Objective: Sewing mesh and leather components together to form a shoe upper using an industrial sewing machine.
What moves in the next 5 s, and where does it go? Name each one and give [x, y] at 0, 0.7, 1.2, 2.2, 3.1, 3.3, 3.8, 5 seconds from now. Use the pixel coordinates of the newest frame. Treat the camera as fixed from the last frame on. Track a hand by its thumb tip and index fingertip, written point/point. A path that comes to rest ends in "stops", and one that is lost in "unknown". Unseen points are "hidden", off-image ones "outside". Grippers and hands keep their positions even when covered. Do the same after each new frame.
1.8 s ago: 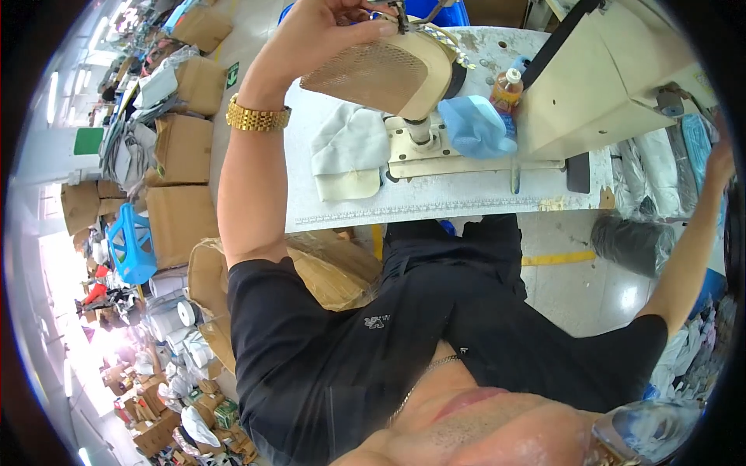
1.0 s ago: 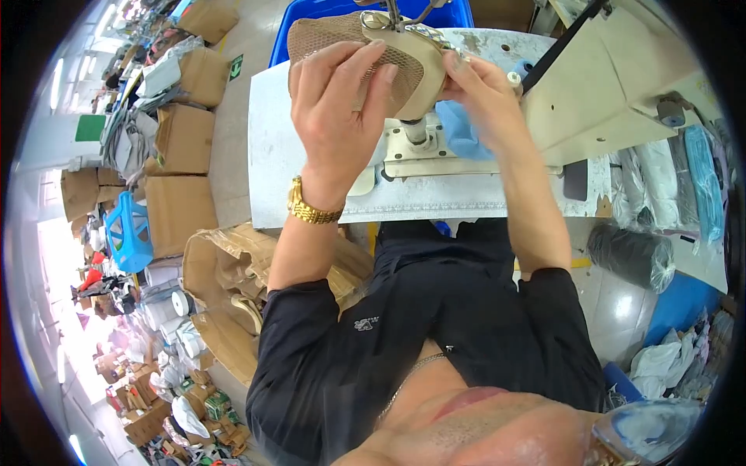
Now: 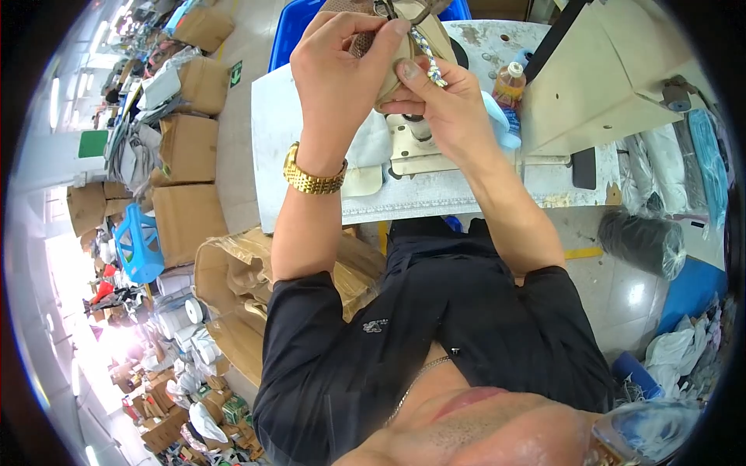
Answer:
brown mesh shoe upper with beige leather trim: [390, 52] [382, 52] [382, 50] [369, 57] [364, 81] [363, 84] [351, 86] [344, 78]
left hand: [396, 27]/[382, 23] [393, 53]/[380, 19] [392, 41]/[381, 14] [387, 40]/[377, 17] [393, 34]/[377, 23] [387, 39]/[371, 29] [385, 64]/[390, 39] [406, 75]/[389, 34]
right hand: [404, 67]/[387, 69] [400, 64]/[382, 62] [396, 60]/[386, 61] [390, 60]/[388, 66] [402, 61]/[398, 62] [405, 68]/[398, 61] [402, 98]/[397, 77] [408, 100]/[398, 79]

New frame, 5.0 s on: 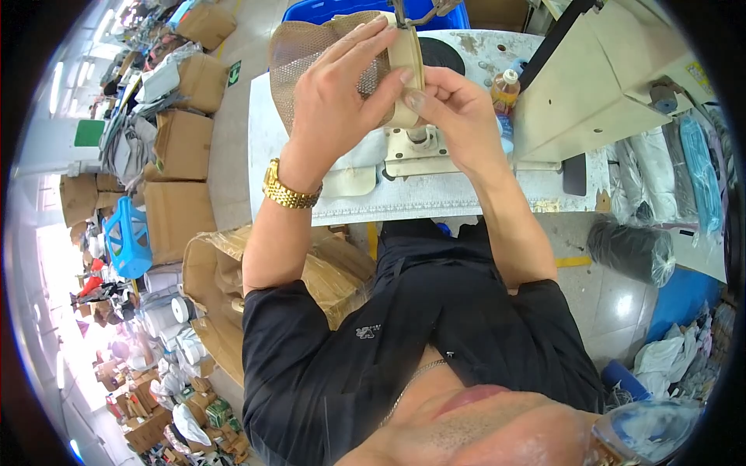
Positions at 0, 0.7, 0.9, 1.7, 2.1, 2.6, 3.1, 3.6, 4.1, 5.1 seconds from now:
brown mesh shoe upper with beige leather trim: [347, 72] [354, 62] [352, 68] [370, 68] [367, 75] [366, 90] [364, 101] [371, 108] [377, 112] [402, 116]
left hand: [406, 73]/[393, 33] [399, 50]/[389, 16] [390, 71]/[388, 33] [389, 41]/[383, 15] [392, 47]/[391, 11] [391, 34]/[389, 10] [391, 30]/[389, 10] [391, 25]/[396, 13] [388, 26]/[403, 23] [393, 42]/[391, 8]
right hand: [407, 97]/[399, 77] [406, 74]/[394, 60] [406, 78]/[394, 62] [407, 57]/[396, 51] [397, 69]/[388, 61] [401, 60]/[388, 59] [397, 62]/[386, 65] [399, 50]/[397, 65] [402, 50]/[404, 64] [419, 63]/[416, 52]

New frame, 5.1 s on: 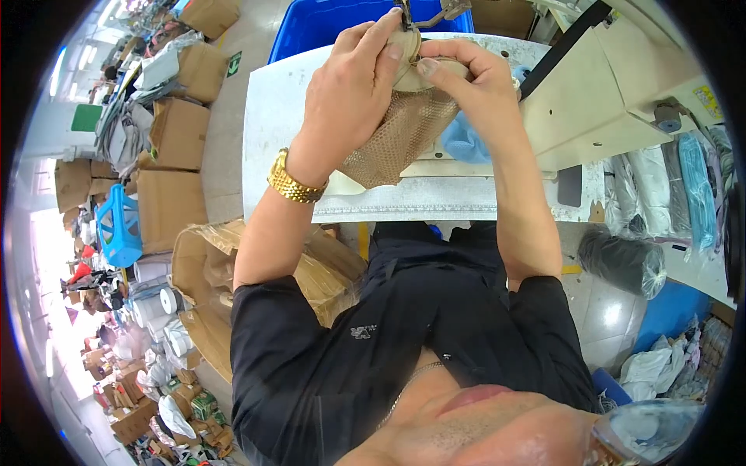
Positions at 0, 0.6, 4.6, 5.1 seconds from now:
brown mesh shoe upper with beige leather trim: [400, 119] [408, 121] [360, 79] [358, 98]
left hand: [395, 43]/[396, 7] [388, 42]/[387, 16] [369, 31]/[369, 23] [344, 50]/[344, 40]
right hand: [421, 66]/[418, 54] [429, 42]/[416, 35] [434, 47]/[424, 41] [443, 67]/[430, 66]

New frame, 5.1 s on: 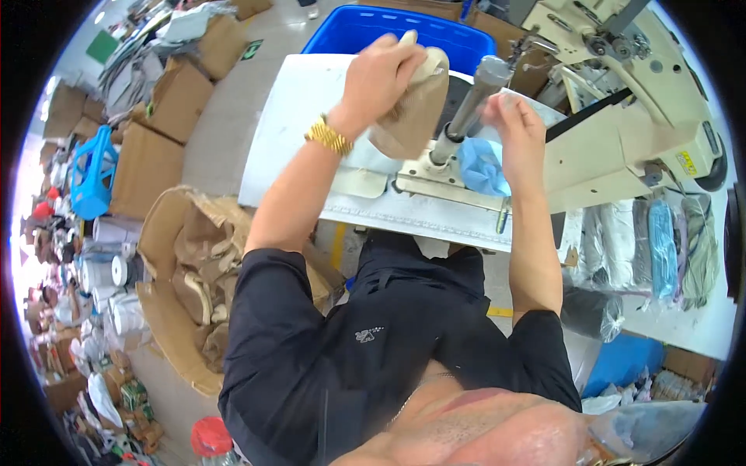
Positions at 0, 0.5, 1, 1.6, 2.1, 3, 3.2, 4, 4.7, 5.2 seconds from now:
brown mesh shoe upper with beige leather trim: [413, 103] [429, 218] [433, 238] [425, 231] hidden hidden hidden hidden hidden hidden
brown mesh shoe upper with beige leather trim: hidden hidden hidden hidden hidden [256, 282] [258, 287] [363, 157] [438, 232] [426, 237]
left hand: [419, 58]/[420, 50] [390, 207]/[393, 184] [424, 240]/[421, 224] [403, 223]/[402, 218] [419, 151]/[414, 128] [239, 296]/[232, 307] [242, 301]/[243, 314] [344, 214]/[338, 176] [430, 249]/[436, 235] [425, 244]/[440, 239]
right hand: [499, 101]/[485, 97] [445, 220]/[443, 199] [456, 240]/[453, 217] [463, 230]/[465, 209] [468, 233]/[465, 220] [474, 224]/[471, 214] [475, 228]/[471, 217] [456, 200]/[462, 170] [489, 225]/[476, 225] [455, 249]/[461, 220]

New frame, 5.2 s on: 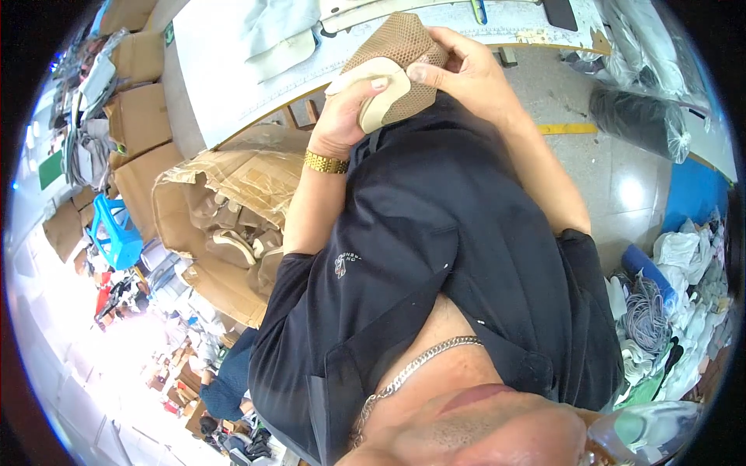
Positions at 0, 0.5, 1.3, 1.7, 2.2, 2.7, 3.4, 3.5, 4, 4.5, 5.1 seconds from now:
brown mesh shoe upper with beige leather trim: [390, 72] [406, 61] [406, 73] [405, 81] [405, 78] [408, 84] [398, 72] [381, 65] outside outside outside
left hand: [374, 80]/[393, 66] [391, 72]/[395, 55] [388, 73]/[391, 66] [395, 76]/[400, 65] [403, 75]/[404, 66] [400, 78]/[407, 70] [375, 86]/[394, 64] [350, 70]/[371, 50] outside outside outside
right hand: [409, 67]/[407, 34] [431, 39]/[433, 39] [421, 69]/[419, 52] [421, 76]/[418, 65] [417, 73]/[412, 62] [414, 80]/[416, 68] outside/[332, 2] outside outside unknown

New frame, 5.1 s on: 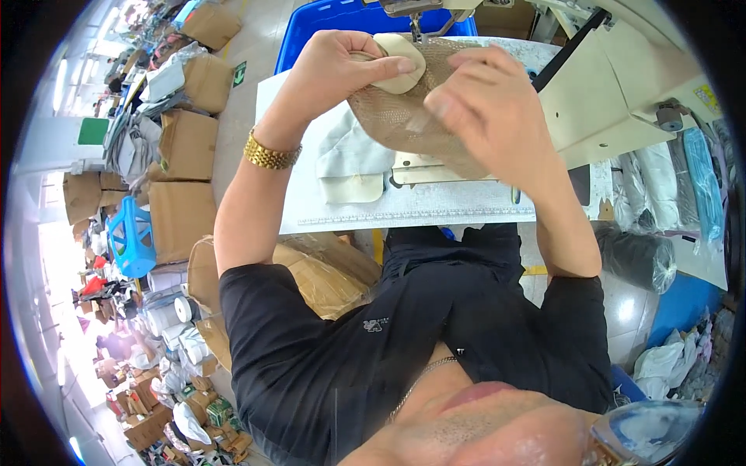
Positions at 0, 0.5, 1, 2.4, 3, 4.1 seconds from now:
brown mesh shoe upper with beige leather trim: [417, 103] [433, 98] [429, 98] [437, 72] [439, 71] [423, 67]
left hand: [409, 69]/[385, 74] [412, 59]/[398, 40] [410, 51]/[406, 36] [403, 39]/[393, 32] [402, 40]/[393, 34] [376, 60]/[403, 36]
right hand: [435, 115]/[435, 98] [454, 63]/[435, 41] [454, 87]/[434, 65] [459, 45]/[467, 27] [456, 46]/[461, 27] [454, 58]/[472, 29]

